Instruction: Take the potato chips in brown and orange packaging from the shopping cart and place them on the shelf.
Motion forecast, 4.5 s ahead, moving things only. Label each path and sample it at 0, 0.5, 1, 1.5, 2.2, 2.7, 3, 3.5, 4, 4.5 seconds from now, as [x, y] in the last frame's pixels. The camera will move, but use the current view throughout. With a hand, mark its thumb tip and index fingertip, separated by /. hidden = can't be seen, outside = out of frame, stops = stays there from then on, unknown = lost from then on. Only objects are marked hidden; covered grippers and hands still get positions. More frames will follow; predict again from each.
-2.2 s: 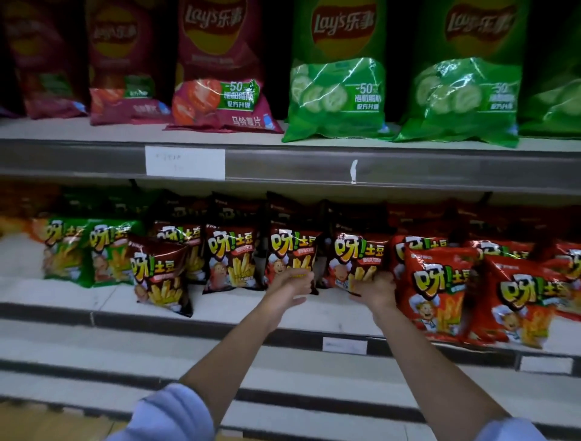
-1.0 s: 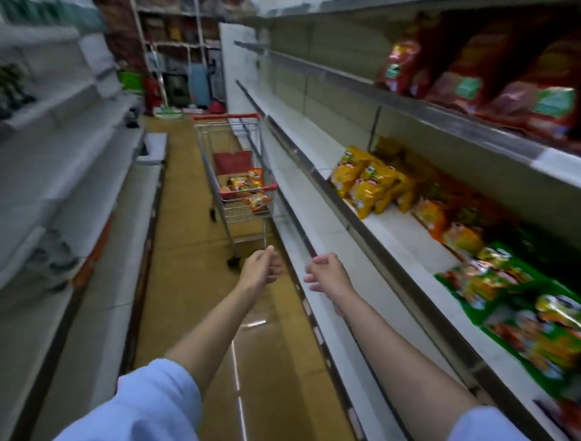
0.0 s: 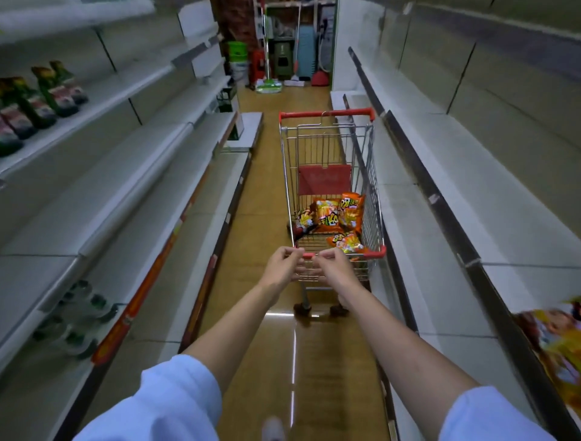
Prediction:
brown potato chip bag: [303, 221] [303, 221] [303, 221] [303, 221] [307, 221] [308, 207] [314, 177] [313, 134] [308, 102] [367, 119]
orange potato chip bag: [327, 215] [327, 215] [327, 215] [327, 215] [326, 214] [328, 204] [342, 189] [337, 166] [333, 126] [376, 164]
left hand: [301, 246]/[302, 252] [302, 191]/[303, 195] [307, 198]/[308, 200] [301, 210]/[297, 212] [313, 215]/[297, 227] [314, 199]/[299, 216] [320, 171]/[313, 186] [311, 129]/[318, 149] [301, 98]/[320, 116] [354, 110]/[379, 137]
right hand: [313, 254]/[316, 254] [316, 199]/[318, 200] [323, 196]/[324, 196] [322, 202]/[322, 203] [321, 210]/[327, 198] [321, 202]/[328, 194] [333, 182]/[347, 194] [326, 162]/[328, 170] [368, 131]/[348, 146] [366, 153]/[380, 156]

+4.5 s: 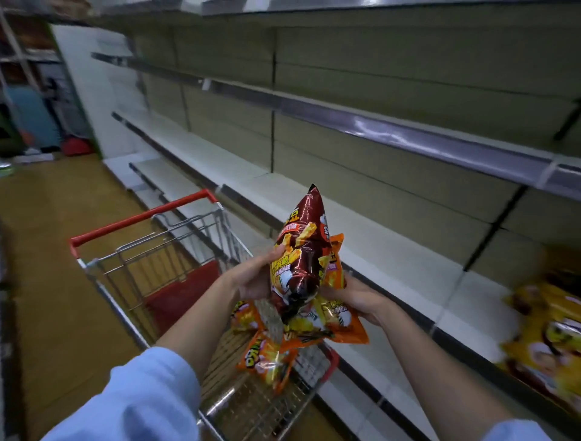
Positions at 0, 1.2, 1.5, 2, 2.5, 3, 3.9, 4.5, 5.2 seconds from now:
brown potato chip bag: [300, 253] outside outside outside outside outside hidden hidden hidden
orange potato chip bag: [332, 300] outside outside outside outside outside stops
left hand: [294, 257]/[304, 258] outside outside outside outside unknown
right hand: [312, 291]/[314, 278] outside outside outside outside unknown

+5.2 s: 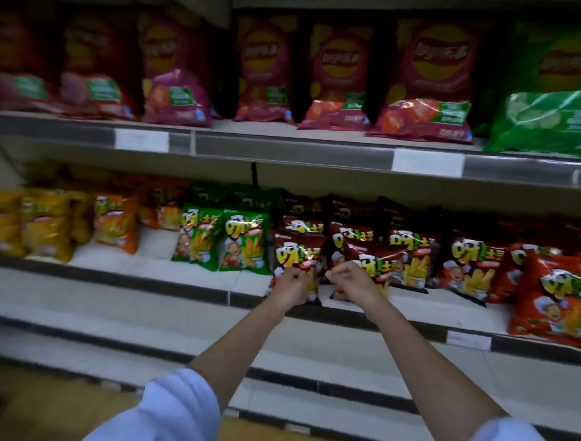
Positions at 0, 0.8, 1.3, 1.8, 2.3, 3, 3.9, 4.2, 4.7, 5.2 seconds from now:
left hand: [310, 273]/[307, 275] outside outside outside outside outside outside outside outside outside
right hand: [325, 272]/[331, 275] outside outside outside outside outside outside outside outside outside

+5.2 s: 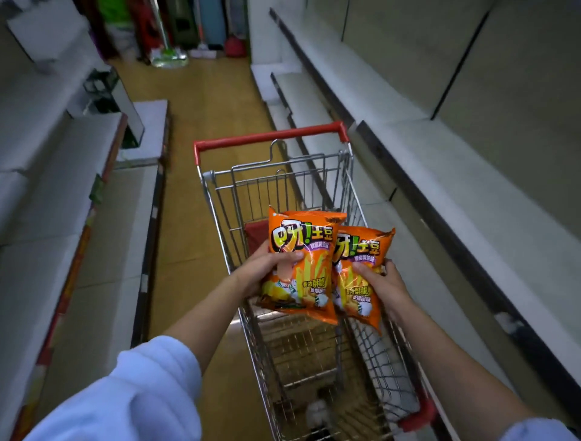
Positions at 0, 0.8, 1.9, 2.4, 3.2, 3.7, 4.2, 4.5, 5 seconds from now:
orange potato chip bag: [301, 265] outside hidden hidden hidden hidden hidden hidden hidden
orange potato chip bag: [360, 275] outside hidden hidden hidden hidden hidden hidden hidden
left hand: [307, 260]/[293, 244] outside unknown
right hand: [351, 264]/[367, 259] outside unknown

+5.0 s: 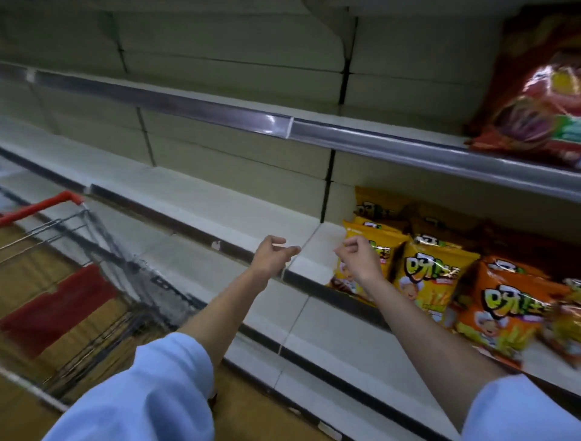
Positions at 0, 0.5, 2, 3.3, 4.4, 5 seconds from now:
yellow potato chip bag: [370, 262] [362, 262] [352, 250] [353, 244] stops
left hand: [299, 247]/[286, 243] [347, 213]/[341, 215] [364, 222]/[365, 200] [443, 255]/[418, 251] [488, 242]/[455, 234] [507, 267]/[484, 267]
right hand: [334, 246]/[342, 244] [378, 243]/[387, 235] [355, 241]/[365, 218] [417, 280]/[428, 236] [483, 283]/[502, 247] [504, 304]/[510, 265]

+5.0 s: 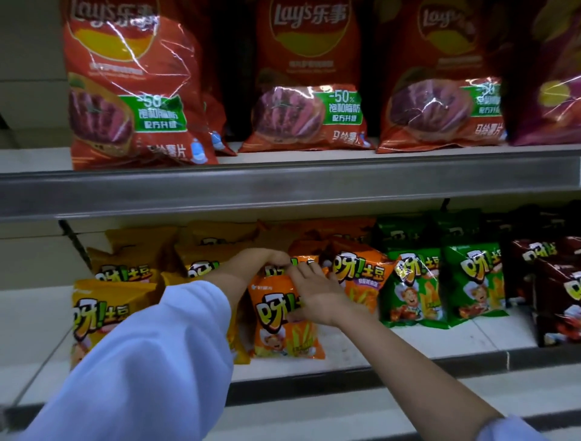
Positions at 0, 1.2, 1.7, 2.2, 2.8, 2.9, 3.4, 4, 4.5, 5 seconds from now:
left hand: [289, 265]/[276, 271] [317, 268]/[301, 260] unknown
right hand: [285, 316]/[284, 266] [357, 272]/[366, 264] [366, 270]/[363, 226] [452, 275]/[439, 232] [475, 274]/[459, 234] [474, 270]/[461, 227] [504, 265]/[497, 221] outside/[580, 230] [540, 249]/[532, 249] [570, 240]/[544, 224]

